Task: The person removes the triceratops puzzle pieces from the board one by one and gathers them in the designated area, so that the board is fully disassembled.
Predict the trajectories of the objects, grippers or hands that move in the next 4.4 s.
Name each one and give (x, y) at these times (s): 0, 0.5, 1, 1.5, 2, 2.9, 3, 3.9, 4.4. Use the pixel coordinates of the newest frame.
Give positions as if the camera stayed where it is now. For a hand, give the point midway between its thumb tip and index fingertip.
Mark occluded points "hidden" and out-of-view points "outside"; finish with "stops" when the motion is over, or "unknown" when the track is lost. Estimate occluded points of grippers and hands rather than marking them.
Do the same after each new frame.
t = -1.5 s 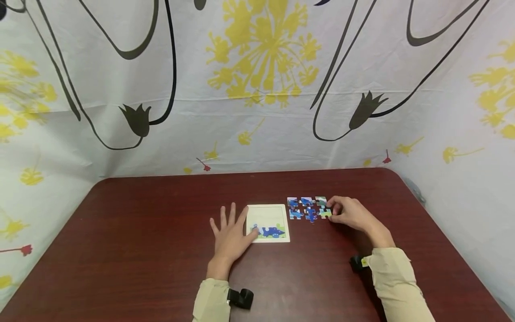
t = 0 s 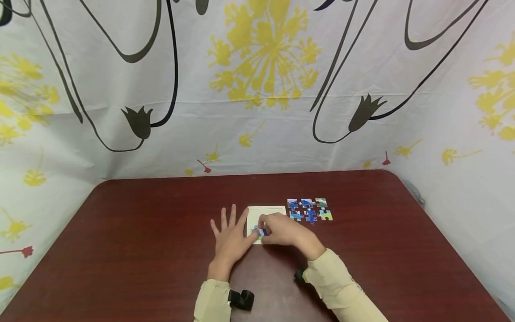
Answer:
blue and green corner puzzle piece: (256, 232) (256, 233) (257, 233) (256, 232) (257, 232) (256, 232) (256, 232) (287, 223) (298, 232)
right hand: (265, 234) (264, 235) (264, 235) (264, 234) (264, 234) (265, 234) (264, 234) (300, 225) (307, 234)

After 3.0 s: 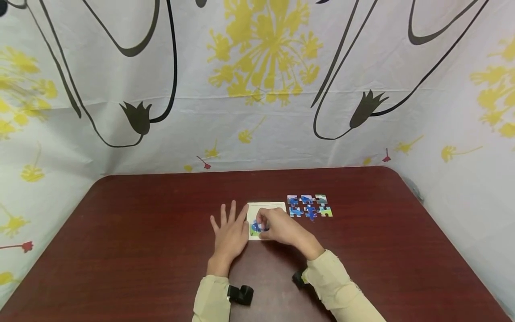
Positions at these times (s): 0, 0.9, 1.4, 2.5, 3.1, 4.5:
blue and green corner puzzle piece: (256, 229) (287, 220) (297, 228) (297, 228) hidden hidden
right hand: (264, 231) (300, 222) (307, 230) (304, 228) (281, 229) (277, 227)

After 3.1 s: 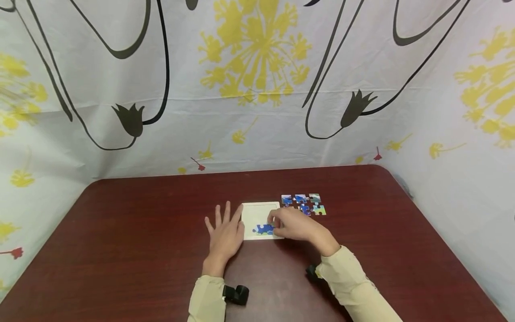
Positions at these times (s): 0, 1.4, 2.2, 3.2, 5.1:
mostly dark blue edge puzzle piece: (263, 230) (263, 229) (263, 229) (265, 220) (307, 225)
right hand: (275, 227) (271, 225) (271, 227) (278, 220) (317, 225)

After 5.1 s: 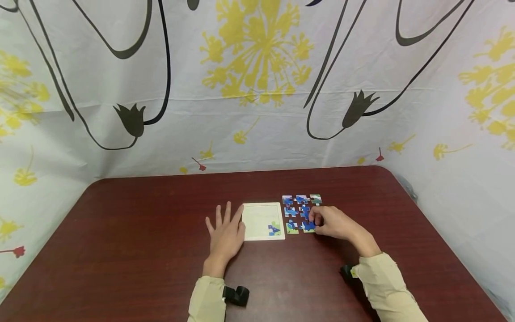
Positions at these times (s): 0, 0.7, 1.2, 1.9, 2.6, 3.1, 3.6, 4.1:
right hand: (318, 226) (318, 226) (320, 218) (283, 231) stops

